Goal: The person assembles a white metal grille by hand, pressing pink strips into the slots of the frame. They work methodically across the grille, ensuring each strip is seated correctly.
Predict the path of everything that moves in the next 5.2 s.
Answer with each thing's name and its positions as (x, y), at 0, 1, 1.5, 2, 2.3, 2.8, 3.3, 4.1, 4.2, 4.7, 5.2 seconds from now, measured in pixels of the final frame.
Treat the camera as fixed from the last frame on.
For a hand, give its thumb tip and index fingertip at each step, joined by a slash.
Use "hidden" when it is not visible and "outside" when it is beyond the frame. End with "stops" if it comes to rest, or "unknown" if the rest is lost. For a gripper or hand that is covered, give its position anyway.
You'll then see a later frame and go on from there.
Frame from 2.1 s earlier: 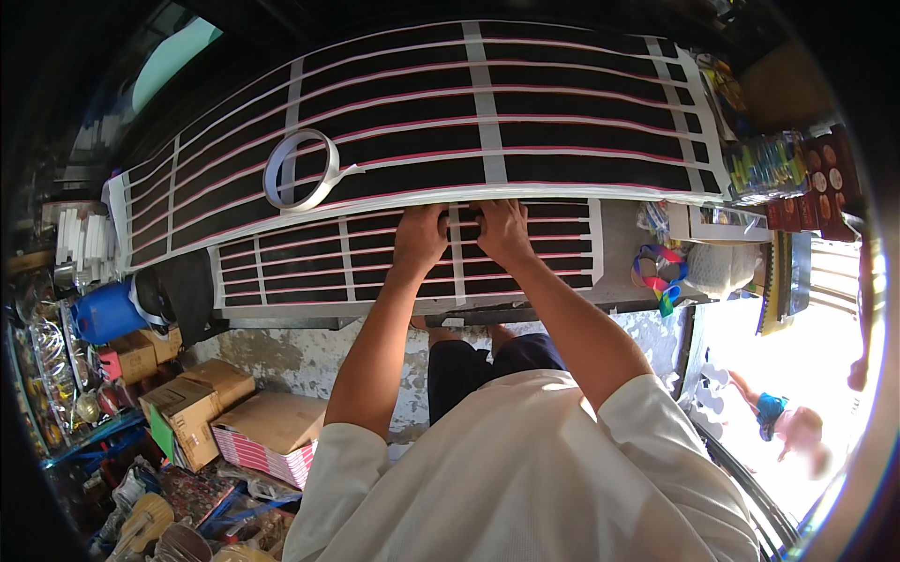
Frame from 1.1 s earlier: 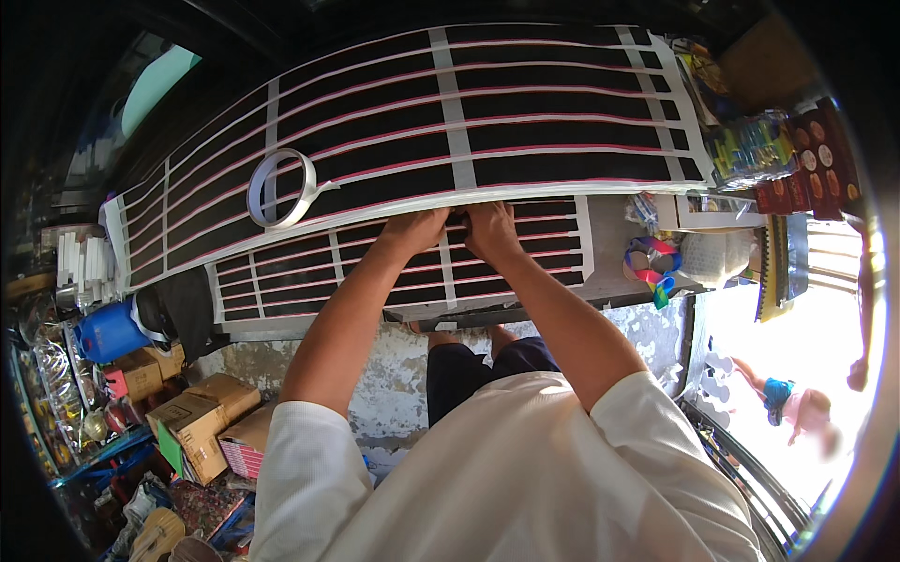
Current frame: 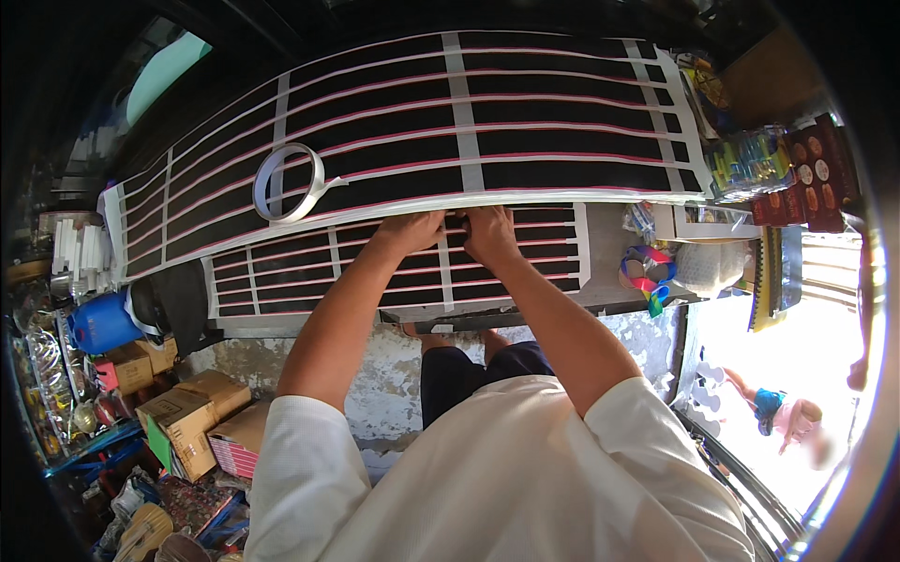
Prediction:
left hand: (439, 219)/(439, 205) (370, 285)/(361, 268) (393, 267)/(380, 252) (424, 257)/(411, 239) (424, 259)/(411, 237) (369, 240)/(353, 227) (361, 236)/(348, 235) (383, 237)/(346, 232) (386, 236)/(344, 231) (394, 235)/(353, 225) (397, 238)/(375, 236)
right hand: (471, 229)/(462, 215) (477, 247)/(451, 228) (575, 260)/(573, 239) (580, 266)/(578, 246) (583, 264)/(580, 245) (565, 214)/(579, 213) (564, 208)/(572, 210) (565, 208)/(577, 212) (567, 209)/(575, 212) (571, 210)/(577, 203) (460, 231)/(454, 223)

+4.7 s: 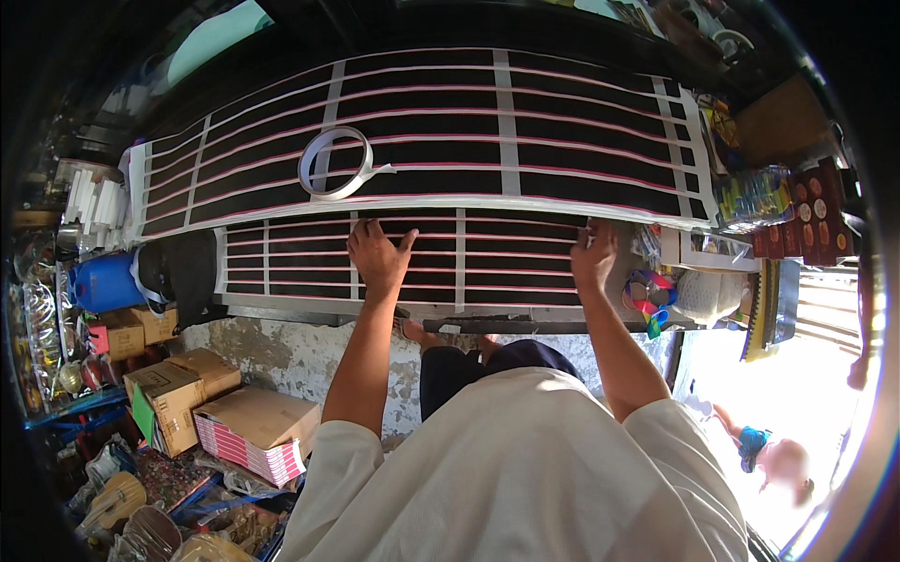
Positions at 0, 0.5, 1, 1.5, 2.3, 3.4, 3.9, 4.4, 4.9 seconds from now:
left hand: (412, 234)/(374, 219) (416, 237)/(394, 232) (432, 248)/(423, 235) (439, 243)/(436, 234) (450, 233)/(451, 219) (422, 231)/(422, 217) (363, 265)/(351, 246) stops
right hand: (584, 230)/(590, 224) (477, 238)/(472, 229) (481, 245)/(474, 231) (483, 249)/(474, 232) (485, 250)/(475, 234) (515, 250)/(510, 230) (574, 254)/(591, 251) (577, 247)/(584, 251) (579, 240)/(585, 244)

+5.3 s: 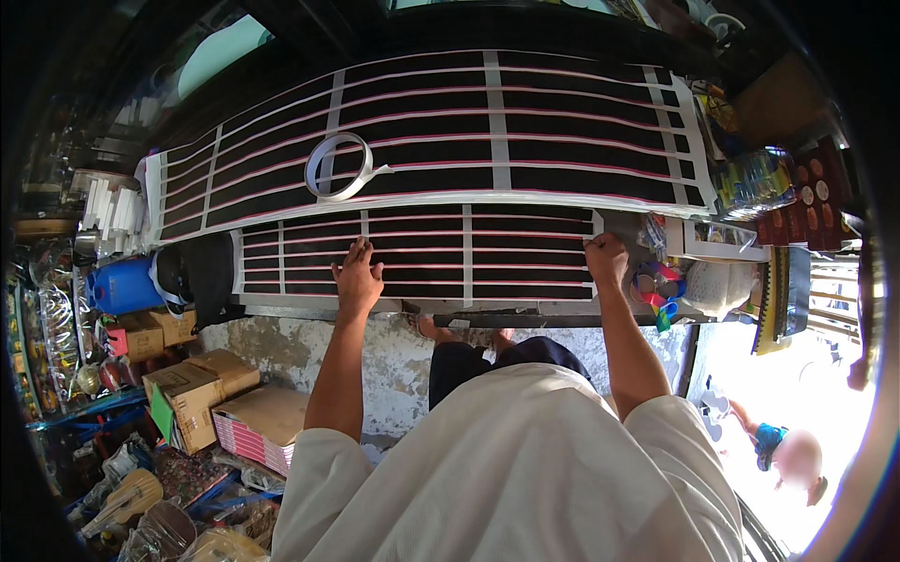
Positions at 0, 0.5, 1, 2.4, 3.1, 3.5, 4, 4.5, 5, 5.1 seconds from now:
left hand: (378, 263)/(369, 244) (377, 264)/(369, 245) (449, 278)/(441, 258) (463, 280)/(456, 260) (462, 275)/(458, 254) (463, 275)/(459, 250) (462, 274)/(455, 250) (453, 246)/(455, 233) (462, 248)/(462, 239) (462, 247)/(463, 237)
right hand: (586, 242)/(593, 245) (586, 241)/(594, 244) (528, 256)/(525, 243) (487, 274)/(481, 253) stops

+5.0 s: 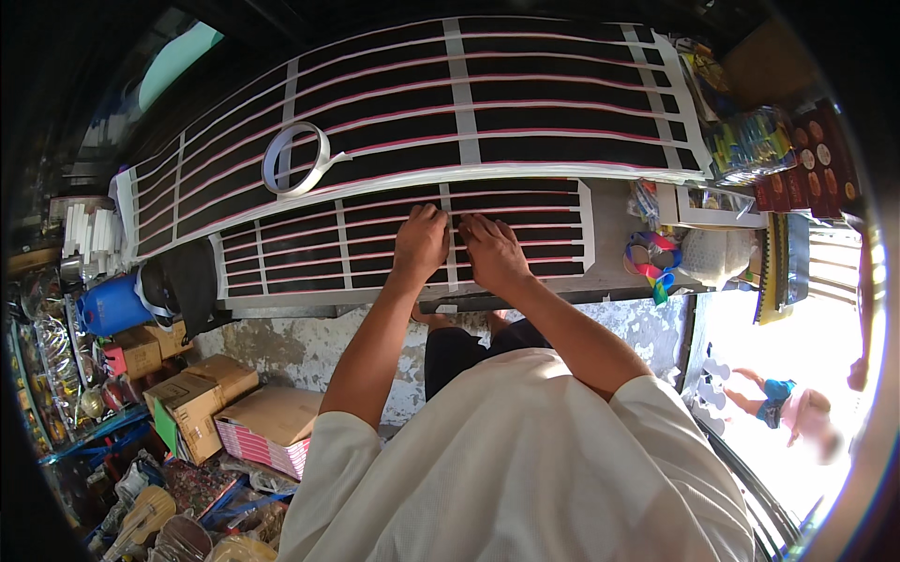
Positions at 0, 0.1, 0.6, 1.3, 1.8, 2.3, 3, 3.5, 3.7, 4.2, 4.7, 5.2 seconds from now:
left hand: (443, 230)/(443, 220) (443, 229)/(443, 219) (445, 224)/(448, 216) (444, 226)/(445, 213) (441, 226)/(445, 214) (447, 228)/(447, 216) (442, 226)/(448, 212) (439, 227)/(439, 214) (415, 227)/(413, 215) (357, 269)/(341, 253) (395, 270)/(386, 249) (444, 269)/(438, 247)
right hand: (477, 256)/(464, 227) (477, 256)/(464, 228) (479, 256)/(462, 231) (466, 235)/(460, 217) (469, 235)/(461, 212) (470, 239)/(460, 211) (472, 234)/(462, 208) (470, 232)/(461, 208) (482, 223)/(480, 205) (576, 237)/(594, 228) (574, 232)/(585, 234) (579, 229)/(585, 229)

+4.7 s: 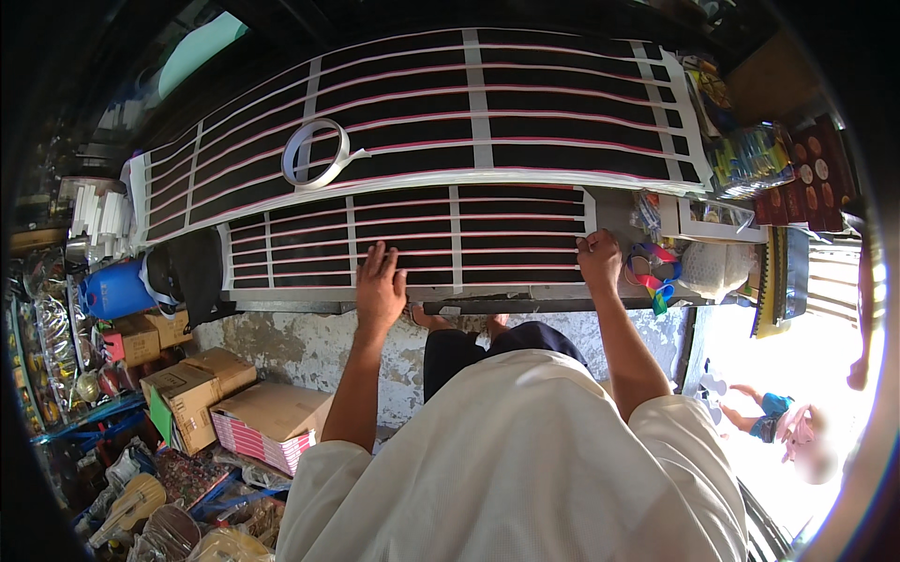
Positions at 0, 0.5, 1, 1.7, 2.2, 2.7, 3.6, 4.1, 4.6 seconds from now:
left hand: (401, 271)/(393, 250) (449, 271)/(444, 250) (445, 247)/(446, 236) (445, 249)/(446, 238) (453, 250)/(454, 239) (457, 250)/(458, 237) (451, 249)/(452, 237) (458, 246)/(457, 235) (360, 279)/(352, 263)
right hand: (578, 242)/(589, 243) (582, 238)/(589, 238) (474, 249)/(470, 238) (475, 248)/(471, 238) (475, 248)/(471, 237) (476, 249)/(471, 235) (474, 248)/(471, 234) (481, 245)/(477, 231) (586, 263)/(599, 259)

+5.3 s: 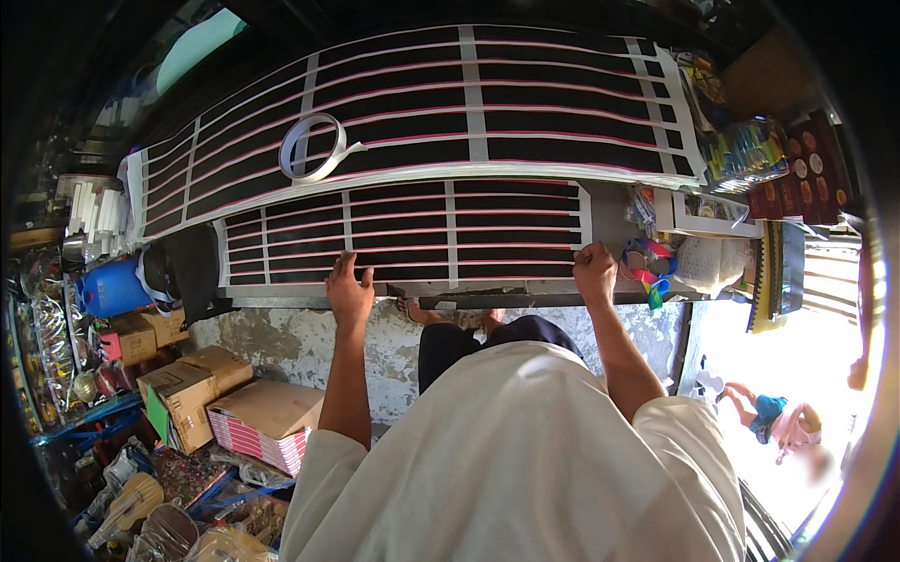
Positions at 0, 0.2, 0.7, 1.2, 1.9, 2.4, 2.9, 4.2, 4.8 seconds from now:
left hand: (369, 269)/(352, 251) (368, 269)/(352, 253) (368, 268)/(353, 253) (368, 269)/(352, 251) (445, 261)/(443, 248) (444, 260)/(444, 249) (444, 260)/(442, 250) (377, 281)/(370, 269) (400, 265)/(400, 249)
right hand: (579, 254)/(584, 255) (581, 255)/(585, 255) (584, 254)/(585, 254) (583, 254)/(587, 253) (470, 258)/(464, 247) stops

